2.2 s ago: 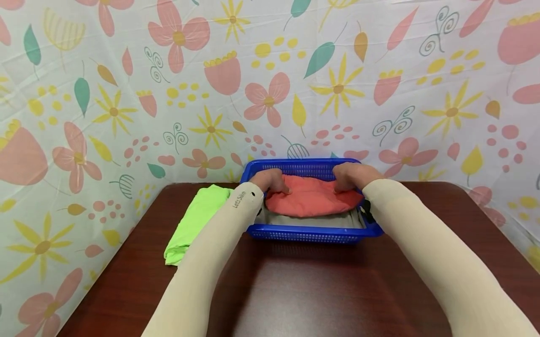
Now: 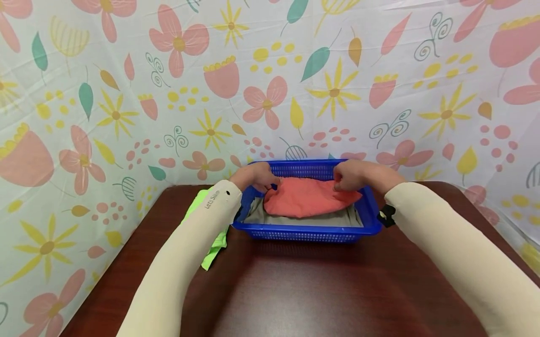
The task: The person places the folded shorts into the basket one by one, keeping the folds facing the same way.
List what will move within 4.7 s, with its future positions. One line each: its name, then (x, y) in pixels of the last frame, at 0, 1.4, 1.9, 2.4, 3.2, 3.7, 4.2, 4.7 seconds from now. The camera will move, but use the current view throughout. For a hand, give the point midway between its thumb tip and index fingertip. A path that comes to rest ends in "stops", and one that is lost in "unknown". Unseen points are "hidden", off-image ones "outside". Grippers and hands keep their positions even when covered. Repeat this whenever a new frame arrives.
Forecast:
left hand: (286, 184) (281, 180) (271, 179) (251, 181) (231, 199) (225, 206) (218, 210) (218, 210)
right hand: (344, 187) (348, 181) (357, 183) (363, 187) (372, 195) (382, 201) (381, 206) (380, 210)

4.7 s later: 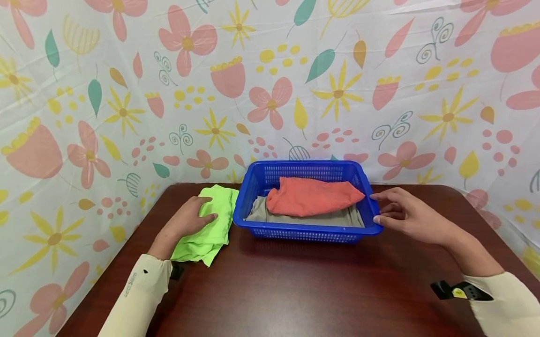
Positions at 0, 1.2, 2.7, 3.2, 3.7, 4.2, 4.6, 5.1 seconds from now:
folded neon green shorts: (207, 224) (206, 227) (202, 239) (202, 245) (203, 249) (203, 252) (203, 256) (207, 261)
left hand: (222, 207) (224, 219) (223, 235) (220, 241) (215, 250) (210, 256) (207, 261) (205, 264)

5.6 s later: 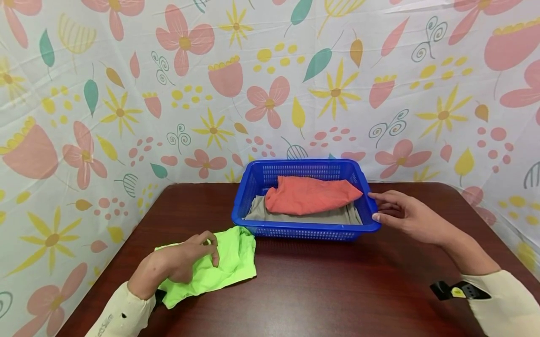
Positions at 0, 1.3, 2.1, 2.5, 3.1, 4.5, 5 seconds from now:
folded neon green shorts: (209, 265) (225, 276) (240, 277) (248, 278) (261, 279) (299, 285) (308, 286)
left hand: (205, 269) (225, 284) (242, 287) (249, 287) (264, 286) (304, 294) (313, 296)

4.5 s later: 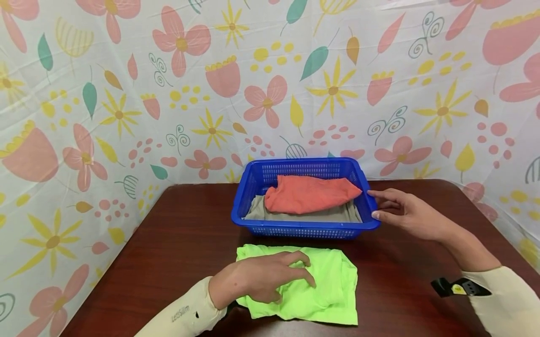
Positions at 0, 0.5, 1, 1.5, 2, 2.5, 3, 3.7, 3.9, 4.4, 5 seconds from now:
left hand: (304, 293) (313, 295) (315, 296) (314, 294) (315, 293) (316, 291) (312, 281) (295, 269) (292, 268) (285, 262) (279, 254)
right hand: (379, 204) (378, 204) (379, 204) (379, 204) (379, 203) (379, 203) (387, 198) (382, 220) (381, 232) (370, 247) (359, 254)

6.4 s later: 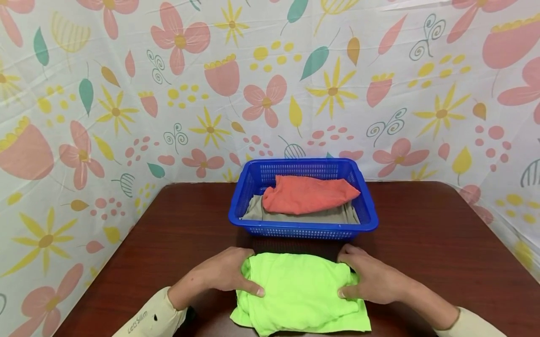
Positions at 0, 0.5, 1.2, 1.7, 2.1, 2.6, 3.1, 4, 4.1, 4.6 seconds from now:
folded neon green shorts: (301, 292) (302, 293) (304, 295) (305, 296) (306, 296) (306, 296) (306, 293) (306, 288) (306, 287) (308, 274)
left hand: (270, 274) (271, 271) (277, 278) (278, 277) (278, 277) (279, 278) (279, 275) (279, 266) (278, 264) (279, 249)
right hand: (343, 283) (343, 289) (347, 270) (338, 280) (336, 279) (339, 279) (339, 278) (339, 270) (338, 267) (340, 255)

